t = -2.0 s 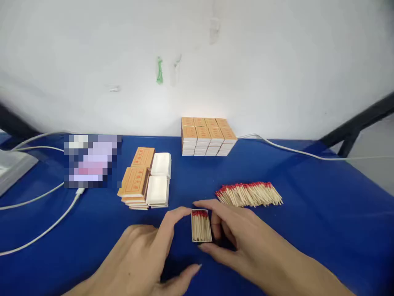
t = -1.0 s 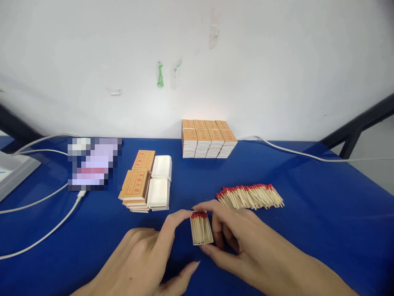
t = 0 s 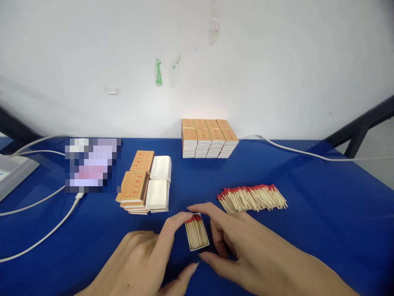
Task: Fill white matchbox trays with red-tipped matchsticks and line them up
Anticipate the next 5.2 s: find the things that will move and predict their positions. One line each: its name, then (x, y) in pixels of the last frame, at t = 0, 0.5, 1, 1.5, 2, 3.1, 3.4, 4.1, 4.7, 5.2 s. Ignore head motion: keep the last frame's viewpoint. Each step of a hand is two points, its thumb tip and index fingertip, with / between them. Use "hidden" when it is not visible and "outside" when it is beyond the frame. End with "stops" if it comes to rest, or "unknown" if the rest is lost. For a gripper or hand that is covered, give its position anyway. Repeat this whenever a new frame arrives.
white tray filled with matches: (197, 232) (197, 230) (198, 229) (194, 236) (193, 242) (193, 239) stops
left hand: (185, 257)/(189, 217) (183, 254)/(189, 217) (184, 256)/(189, 218) (191, 251)/(194, 221) (195, 259)/(193, 221) (192, 258)/(191, 218) (192, 258)/(190, 219) (193, 252)/(191, 216) (190, 253)/(190, 217) (188, 251)/(189, 216)
right hand: (210, 253)/(187, 217) (203, 248)/(191, 221) (202, 248)/(193, 222) (196, 224)/(197, 230) (192, 225)/(196, 228) (199, 259)/(195, 232) (202, 257)/(193, 231) stops

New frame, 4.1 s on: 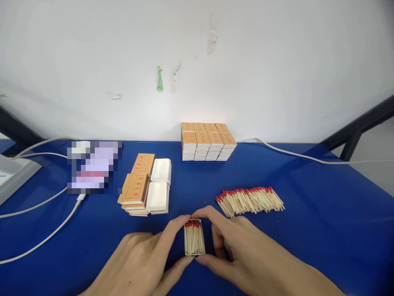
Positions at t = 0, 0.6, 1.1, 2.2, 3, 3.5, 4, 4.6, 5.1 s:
white tray filled with matches: (194, 237) (194, 238) (194, 237) (195, 225) (187, 172) stops
empty white matchbox tray: (161, 169) (161, 169) (161, 169) (161, 169) (161, 169) (161, 169) (161, 169) (160, 169) (199, 185)
left hand: (192, 252)/(191, 217) (190, 253)/(190, 218) (188, 252)/(189, 218) (187, 249)/(187, 209) unknown
right hand: (204, 257)/(192, 231) (205, 258)/(194, 232) (204, 257)/(192, 230) (206, 241)/(198, 220) (190, 179)/(187, 164) (192, 177)/(189, 163) (176, 179)/(171, 171) (170, 178)/(168, 179) (211, 197)/(209, 201)

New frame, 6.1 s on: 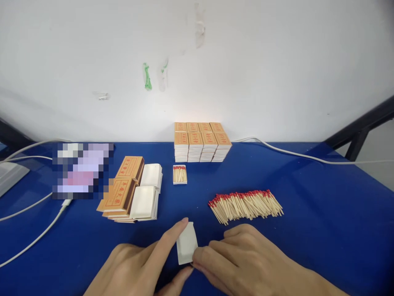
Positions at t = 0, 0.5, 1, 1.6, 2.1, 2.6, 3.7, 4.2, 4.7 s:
empty white matchbox tray: (187, 243) (186, 244) (186, 244) (190, 250) (190, 250) (190, 251) (193, 254) stops
pair of red-tipped matchsticks: hidden hidden hidden (215, 215) (210, 215) (207, 215) (200, 217) stops
left hand: (187, 266)/(185, 222) (185, 263)/(182, 220) (186, 262)/(183, 221) (189, 267)/(188, 227) (189, 267)/(187, 227) (190, 266)/(189, 228) (193, 269)/(190, 230) stops
right hand: (204, 263)/(210, 277) (207, 268)/(210, 277) (200, 258)/(206, 258) (221, 210)/(217, 210) (223, 212)/(224, 226) (215, 211)/(220, 229) (210, 214)/(211, 228) (220, 210)/(218, 217) (220, 210)/(218, 215)

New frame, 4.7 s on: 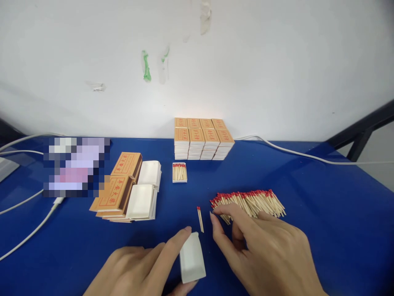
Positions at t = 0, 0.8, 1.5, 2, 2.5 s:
right hand: (222, 211)/(220, 216) (227, 210)/(222, 214) (228, 211)/(223, 221) (227, 213)/(224, 223) (226, 211)/(222, 224)

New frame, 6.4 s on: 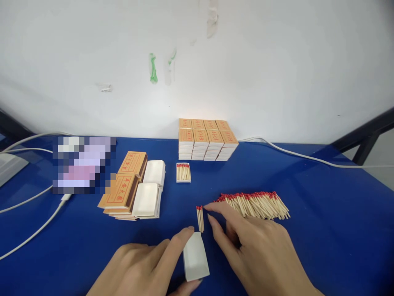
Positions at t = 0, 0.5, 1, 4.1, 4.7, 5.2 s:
empty white matchbox tray: (196, 257) (194, 264) (193, 272) stops
red-tipped matchstick: hidden (220, 209) (212, 214) (204, 218) stops
pair of red-tipped matchsticks: hidden hidden hidden (222, 210) (217, 213) (209, 214)
right hand: (217, 213)/(210, 212) (229, 212)/(226, 214) (226, 211)/(226, 223) (229, 209)/(227, 212) (231, 212)/(228, 219) (219, 212)/(219, 223)

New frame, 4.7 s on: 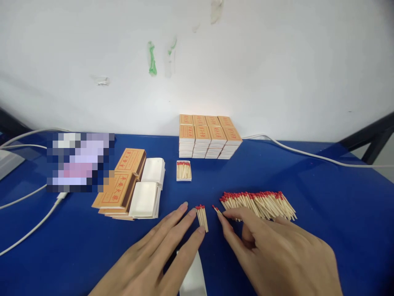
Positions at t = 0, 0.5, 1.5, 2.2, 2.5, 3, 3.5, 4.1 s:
pair of red-tipped matchsticks: (219, 214) (210, 215) (208, 219) stops
red-tipped matchstick: hidden hidden hidden (222, 209) (217, 212) (210, 220) stops
left hand: (174, 262)/(204, 229) (171, 264)/(206, 231) (174, 264)/(204, 231) (176, 264)/(203, 232) (182, 270)/(204, 233) (174, 265)/(205, 232) (185, 274)/(204, 234) (183, 271)/(205, 233)
right hand: (233, 213)/(230, 220) (221, 213)/(221, 224) (217, 209)/(220, 221) (234, 210)/(232, 210) (234, 211)/(230, 222) (218, 216)/(223, 225) (236, 206)/(235, 217) (237, 210)/(238, 222)

